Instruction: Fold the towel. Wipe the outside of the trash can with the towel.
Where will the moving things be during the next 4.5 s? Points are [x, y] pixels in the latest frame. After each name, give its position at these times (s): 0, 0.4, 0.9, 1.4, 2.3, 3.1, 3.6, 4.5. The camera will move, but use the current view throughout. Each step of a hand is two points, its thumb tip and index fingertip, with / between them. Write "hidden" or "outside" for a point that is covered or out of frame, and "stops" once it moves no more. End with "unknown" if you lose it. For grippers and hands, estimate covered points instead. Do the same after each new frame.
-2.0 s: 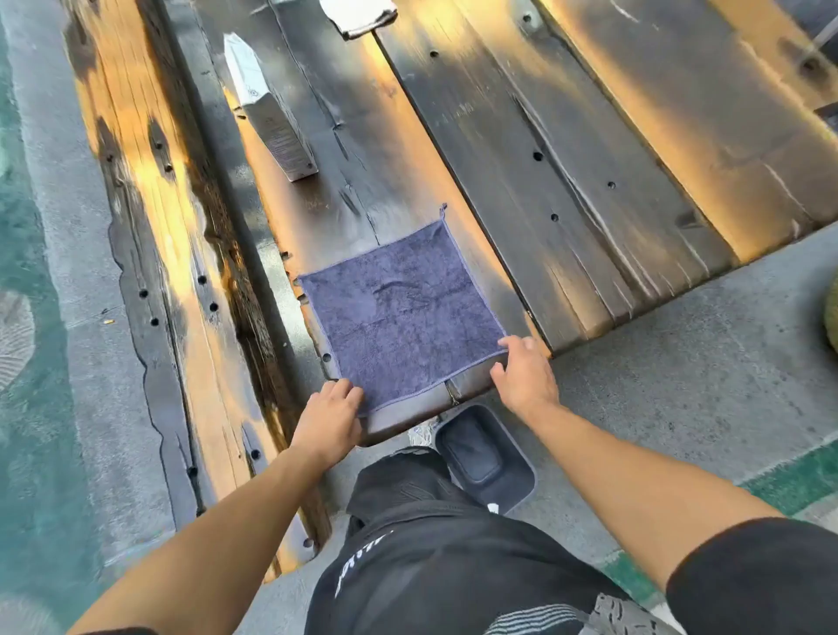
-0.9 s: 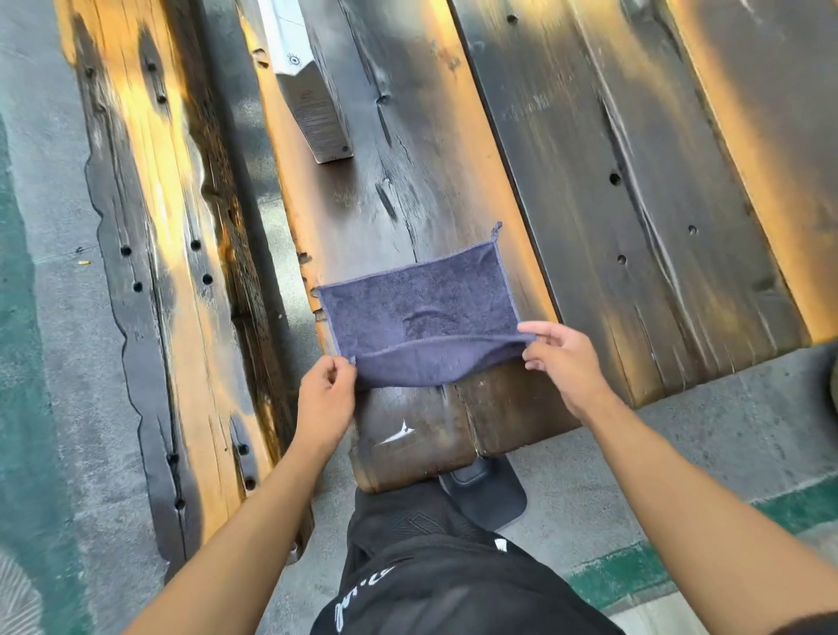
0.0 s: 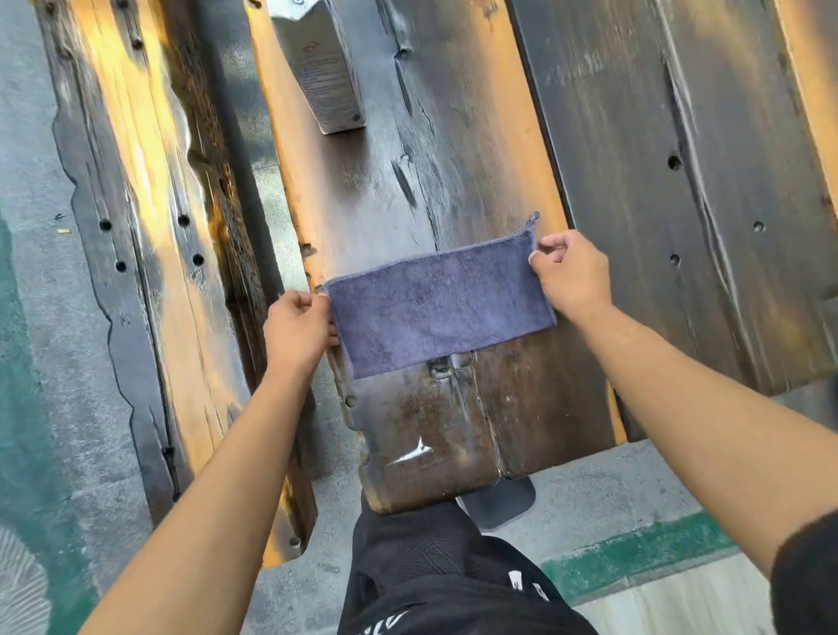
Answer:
purple towel: [441, 304] [437, 303] [438, 305] [443, 305] [398, 313] [382, 323] [408, 395] outside
left hand: [320, 295]/[324, 309] [346, 359]/[338, 364] [342, 373]/[341, 373] [447, 297]/[451, 304] [361, 317]/[352, 302] [346, 339]/[326, 346] [367, 429]/[353, 417] outside
right hand: [536, 252]/[541, 244] [542, 306]/[553, 298] [547, 312]/[549, 321] [526, 309]/[526, 296] [362, 368]/[352, 334] [418, 342]/[443, 319] [437, 412]/[446, 418] outside

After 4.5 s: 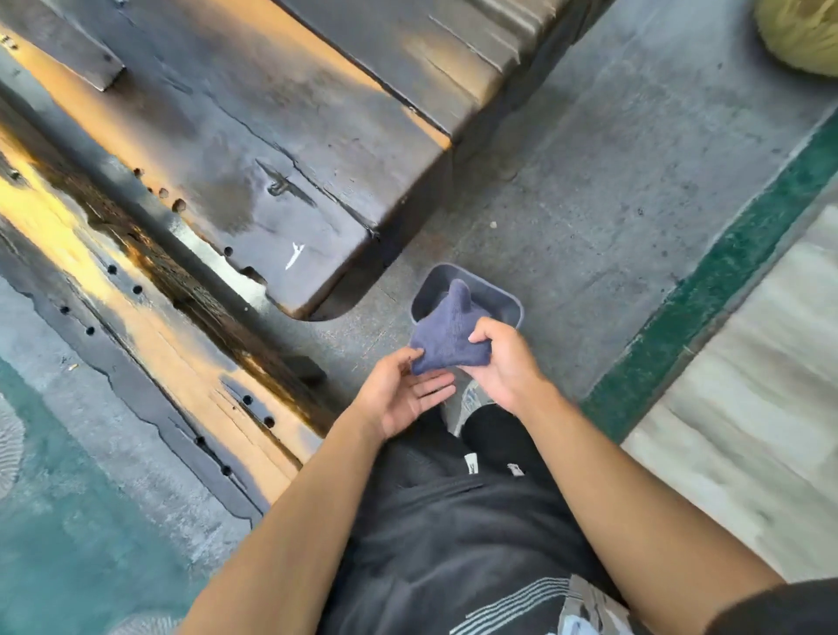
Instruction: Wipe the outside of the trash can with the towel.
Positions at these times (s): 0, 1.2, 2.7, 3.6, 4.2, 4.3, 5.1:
purple towel: [449, 334] [507, 433] [542, 370] [546, 369] [550, 368] [551, 367] [501, 362]
gray plastic trash can: [467, 301] [467, 301] [467, 301] [464, 324] [475, 327] [485, 329] [495, 354]
left hand: [430, 357]/[440, 363] [483, 433]/[483, 430] [538, 373]/[545, 367] [510, 355]/[494, 359] [487, 335]/[474, 351] [481, 333]/[469, 348] [474, 324]/[495, 329]
right hand: [471, 342]/[455, 325] [517, 434]/[519, 432] [564, 371]/[558, 375] [555, 356]/[547, 357] [560, 355]/[553, 357] [560, 354]/[553, 357] [509, 345]/[507, 350]

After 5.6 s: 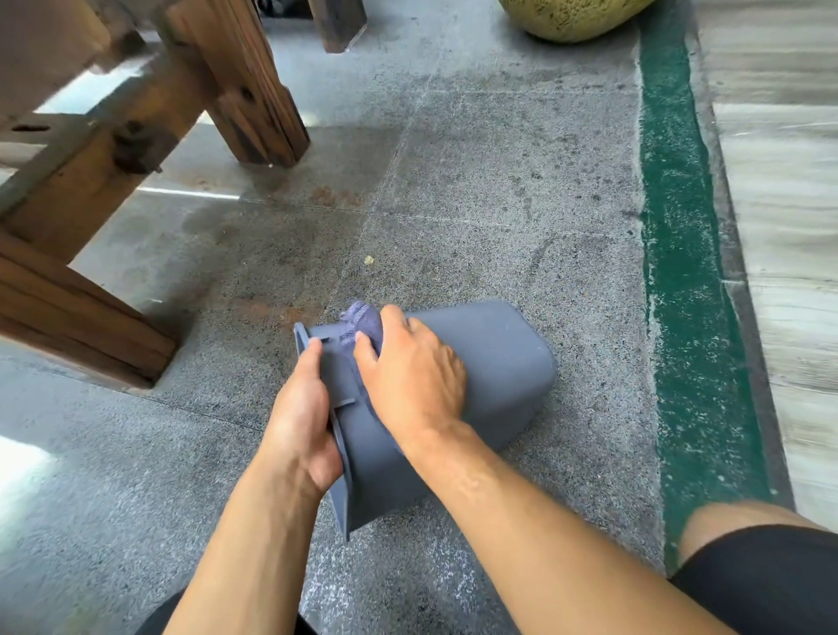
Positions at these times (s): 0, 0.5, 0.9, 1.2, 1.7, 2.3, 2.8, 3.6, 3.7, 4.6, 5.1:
purple towel: [367, 338] [455, 323] [528, 330] [554, 349] [473, 323] [358, 338] [380, 356] [509, 328] [519, 332] [379, 393] [360, 406]
gray plastic trash can: [426, 399] [412, 406] [423, 403] [425, 416] [430, 452] [409, 397] [410, 394] [412, 404] [412, 406] [434, 431] [422, 433]
left hand: [324, 338]/[376, 347] [323, 345]/[362, 353] [332, 350]/[366, 350] [316, 355]/[349, 356] [334, 353]/[372, 378] [338, 343]/[379, 342] [334, 379]/[367, 375] [336, 406]/[360, 406] [339, 409]/[360, 409] [341, 357]/[404, 371] [323, 376]/[389, 383]
right hand: [362, 331]/[386, 328] [456, 310]/[473, 314] [528, 308]/[542, 318] [558, 327]/[568, 337] [472, 289]/[479, 287] [345, 325]/[359, 322] [372, 356]/[392, 355] [502, 312]/[513, 320] [515, 313]/[524, 323] [365, 385]/[379, 381] [352, 410]/[357, 393]

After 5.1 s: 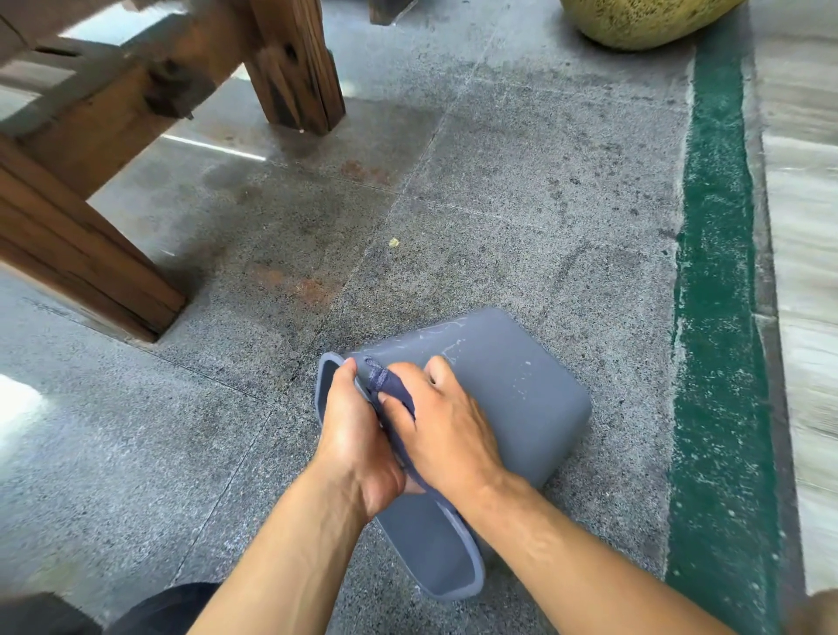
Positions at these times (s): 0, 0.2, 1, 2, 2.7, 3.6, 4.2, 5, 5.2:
purple towel: [392, 391] [382, 397] [396, 371] [496, 324] [521, 318] [557, 328] [408, 344] [425, 335] [429, 332]
gray plastic trash can: [458, 429] [456, 429] [457, 426] [443, 432] [457, 409] [438, 396] [445, 403] [444, 411] [439, 408]
left hand: [358, 354]/[425, 372] [355, 362]/[423, 385] [385, 376]/[417, 398] [384, 439]/[391, 413] [355, 326]/[387, 337] [394, 395]/[421, 341] [360, 316]/[420, 309] [380, 331]/[424, 346] [370, 334]/[412, 352]
right hand: [383, 395]/[388, 378] [375, 402]/[381, 377] [389, 381]/[400, 363] [491, 325]/[499, 313] [522, 319]/[526, 309] [563, 293]/[561, 299] [387, 335]/[395, 311] [406, 330]/[415, 319] [413, 325]/[420, 316]

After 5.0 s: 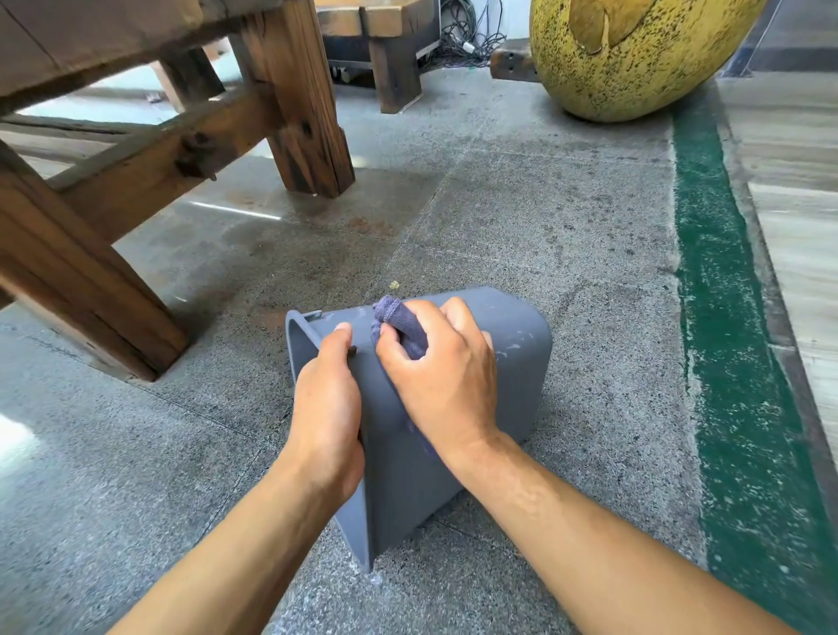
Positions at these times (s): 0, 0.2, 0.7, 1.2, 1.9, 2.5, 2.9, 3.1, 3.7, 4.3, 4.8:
purple towel: [405, 334] [409, 333] [450, 322] [493, 316] [556, 348] [520, 324] [385, 327] [380, 328] [399, 314] [445, 312] [478, 310]
gray plastic trash can: [422, 408] [417, 408] [404, 411] [403, 405] [412, 404] [434, 427] [468, 431] [469, 432] [474, 431] [465, 427] [448, 414]
left hand: [355, 324]/[399, 339] [346, 329]/[388, 347] [332, 338]/[363, 347] [318, 333]/[350, 345] [317, 328]/[357, 338] [311, 321]/[398, 349] [340, 322]/[425, 333] [339, 328]/[427, 337] [358, 328]/[439, 336] [341, 326]/[428, 350] [322, 323]/[405, 347]
right hand: [384, 328]/[394, 319] [393, 324]/[400, 318] [440, 306]/[448, 309] [486, 293]/[496, 308] [557, 319]/[569, 320] [505, 288]/[509, 277] [383, 323]/[384, 304] [380, 328]/[389, 306] [403, 316]/[416, 300] [447, 310]/[461, 299] [478, 301]/[490, 293]

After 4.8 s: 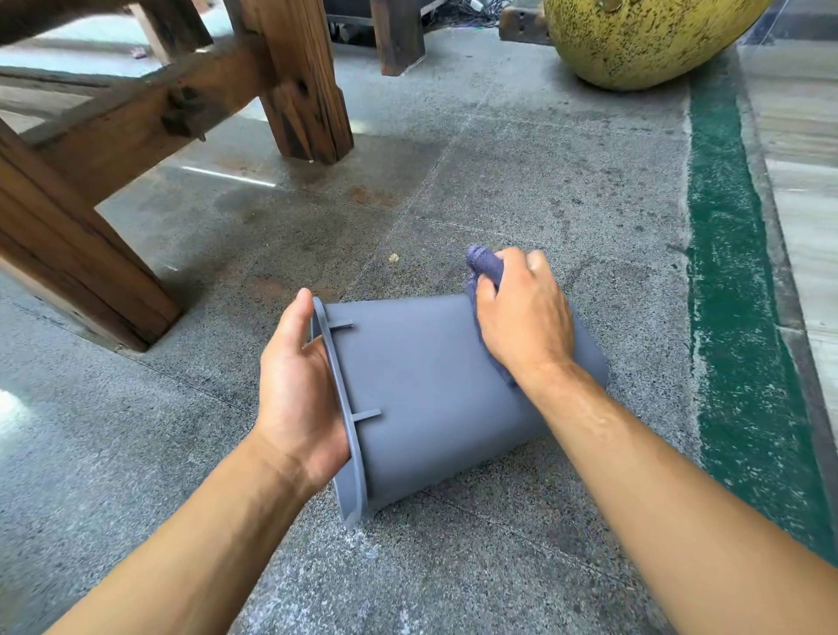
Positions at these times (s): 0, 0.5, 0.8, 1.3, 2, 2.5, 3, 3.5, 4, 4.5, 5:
purple towel: [484, 281] [555, 293] [589, 325] [630, 303] [490, 282] [537, 277] [553, 295] [555, 308] [453, 347] [388, 381] [414, 368]
gray plastic trash can: [452, 390] [446, 389] [450, 399] [431, 401] [430, 375] [470, 351] [460, 385] [469, 404] [466, 406] [459, 403] [455, 395]
left hand: [316, 290]/[407, 318] [316, 293]/[392, 318] [328, 296]/[386, 325] [355, 297]/[379, 327] [391, 280]/[410, 322] [466, 306]/[492, 334] [443, 290]/[496, 324] [393, 304]/[474, 324] [386, 306]/[464, 310] [354, 329]/[400, 330] [353, 333]/[415, 330]
right hand: [485, 272]/[498, 264] [557, 276]/[573, 269] [588, 300]/[593, 310] [649, 264]/[601, 279] [445, 304]/[481, 233] [499, 285]/[584, 245] [546, 299]/[570, 293] [569, 327]/[563, 295] [449, 338]/[451, 300] [378, 381]/[388, 365] [405, 361]/[417, 344]

